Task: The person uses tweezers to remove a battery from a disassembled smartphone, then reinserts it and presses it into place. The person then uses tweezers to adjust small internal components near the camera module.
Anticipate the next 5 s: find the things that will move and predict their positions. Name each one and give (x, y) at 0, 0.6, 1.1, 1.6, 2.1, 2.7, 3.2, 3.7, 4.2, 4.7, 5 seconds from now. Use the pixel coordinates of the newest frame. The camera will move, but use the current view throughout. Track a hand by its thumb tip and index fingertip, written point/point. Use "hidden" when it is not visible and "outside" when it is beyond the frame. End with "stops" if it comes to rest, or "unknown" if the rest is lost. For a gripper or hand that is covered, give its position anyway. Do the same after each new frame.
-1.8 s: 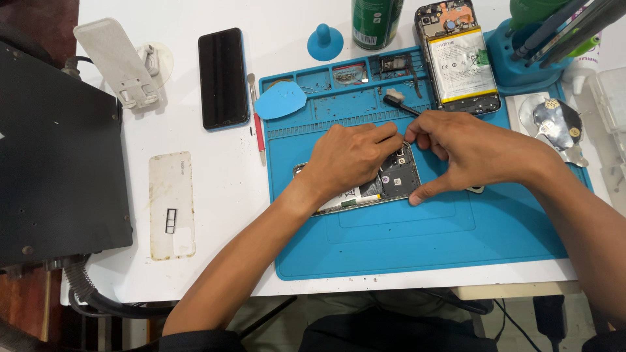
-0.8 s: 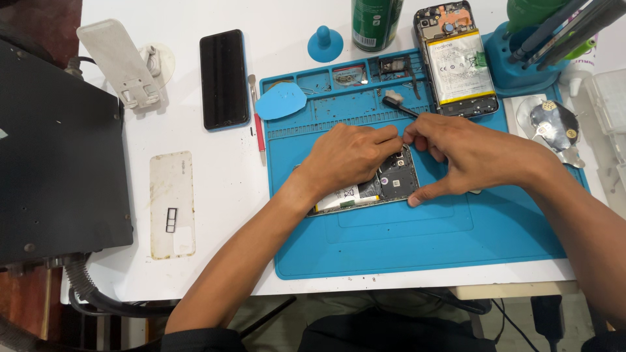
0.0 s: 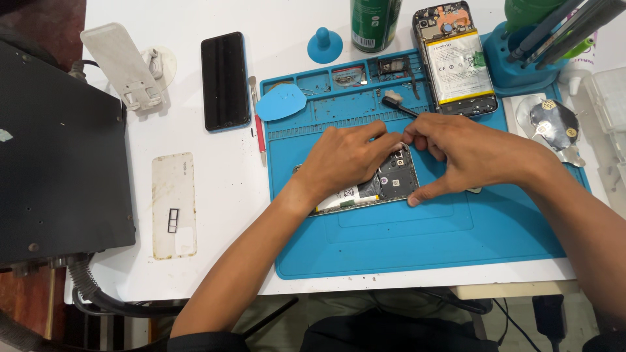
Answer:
left hand: (397, 150)/(397, 140) (387, 154)/(396, 147) (385, 152)/(401, 137) (389, 156)/(400, 144) (386, 157)/(399, 148) (387, 160)/(400, 148) (387, 163)/(398, 156) (387, 162)/(399, 157) (387, 165)/(397, 160) stops

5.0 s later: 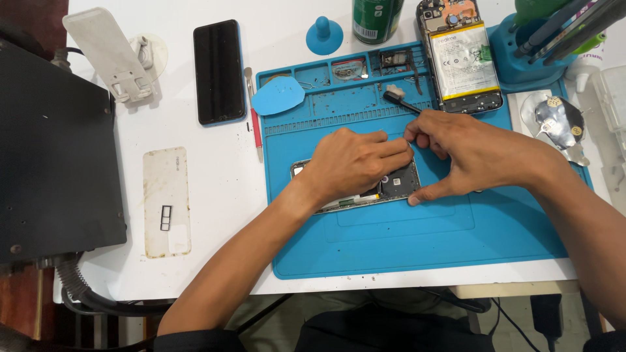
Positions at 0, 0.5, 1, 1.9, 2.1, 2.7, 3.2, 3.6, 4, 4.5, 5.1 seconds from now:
left hand: (390, 164)/(402, 157) (389, 161)/(402, 155) (388, 161)/(398, 159) (391, 167)/(401, 163) (389, 164)/(400, 156) (390, 167)/(399, 160) (391, 165)/(399, 162) (393, 165)/(397, 165) (392, 168)/(398, 167) (393, 169)/(400, 166) (376, 156)/(389, 146)
right hand: (411, 209)/(409, 141) (410, 210)/(410, 140) (410, 211)/(407, 142) (410, 210)/(407, 142) (411, 209)/(408, 141) (410, 210)/(407, 141) (410, 209)/(407, 141) (410, 210)/(407, 142) (411, 211)/(407, 141) (411, 211)/(404, 142) (401, 202)/(394, 134)

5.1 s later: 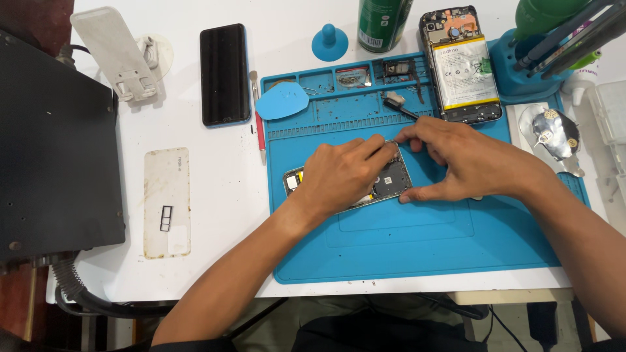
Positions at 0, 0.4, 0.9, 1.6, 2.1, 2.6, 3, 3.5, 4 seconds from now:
left hand: (378, 161)/(390, 152) (381, 172)/(389, 163) (386, 176)/(393, 166) (386, 176)/(392, 168) (384, 172)/(391, 164) (388, 175)/(396, 169) stops

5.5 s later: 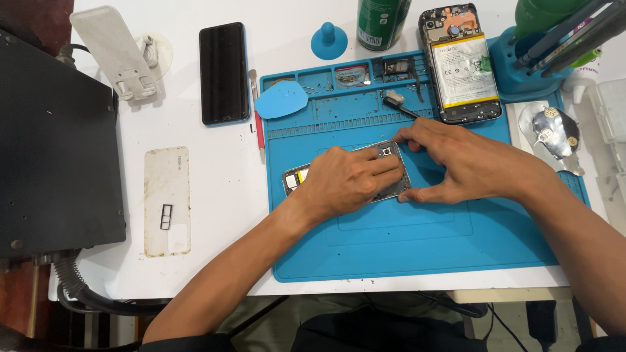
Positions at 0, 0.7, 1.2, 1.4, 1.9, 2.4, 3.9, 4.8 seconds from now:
curved metal tweezers: hidden hidden hidden hidden hidden hidden (347, 116) (351, 131)
left hand: (388, 181)/(390, 175) (385, 178)/(392, 170) (388, 184)/(394, 178) (388, 184)/(396, 174) (385, 180)/(390, 173) (381, 175)/(390, 167) (356, 122)/(355, 104) (361, 133)/(359, 123)
right hand: (401, 206)/(394, 138) (400, 206)/(392, 136) (401, 207)/(393, 138) (401, 207)/(393, 138) (401, 207)/(394, 138) (400, 205)/(394, 135) (410, 126)/(418, 118) (406, 142)/(418, 139)

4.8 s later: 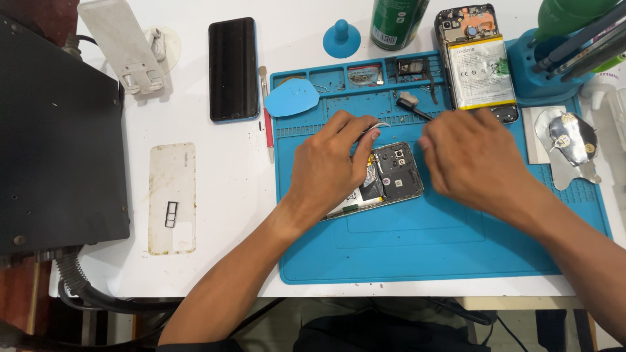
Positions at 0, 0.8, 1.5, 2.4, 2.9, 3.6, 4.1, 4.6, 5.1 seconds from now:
curved metal tweezers: (366, 132) (378, 138) (387, 143) (381, 145) (383, 143) stops
left hand: (377, 134)/(374, 124) (377, 155)/(382, 143) (374, 156)/(386, 142) (385, 150)/(383, 145) (381, 149)/(383, 142) (377, 149)/(389, 142) (389, 146)/(390, 143) (384, 158)/(396, 147) (380, 150)/(389, 142)
right hand: (421, 144)/(433, 142) (410, 190)/(409, 143) (406, 217)/(406, 144) (408, 218)/(407, 146) stops

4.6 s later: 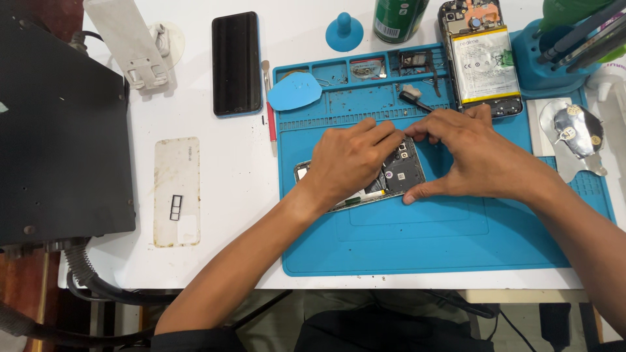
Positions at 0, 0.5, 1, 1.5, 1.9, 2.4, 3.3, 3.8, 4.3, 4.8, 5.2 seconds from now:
curved metal tweezers: (388, 134) (388, 133) (387, 132) (388, 134) (385, 136) (377, 125) (354, 111) (359, 114) (354, 105) (383, 128) hidden
left hand: (385, 148)/(397, 137) (381, 140)/(391, 132) (383, 137)/(388, 132) (381, 139)/(389, 131) (388, 138)/(389, 134) (384, 125)/(386, 121) (368, 106)/(367, 102) (374, 111)/(373, 107) (366, 105)/(365, 98) (392, 131)/(390, 119) (398, 169)/(410, 152)
right hand: (407, 212)/(410, 136) (409, 212)/(411, 136) (412, 211)/(411, 136) (413, 205)/(411, 141) (408, 200)/(409, 138) (414, 180)/(412, 130) (404, 143)/(407, 132) (408, 111)/(419, 109) (396, 112)/(400, 100) (423, 203)/(407, 110) (416, 201)/(414, 97)

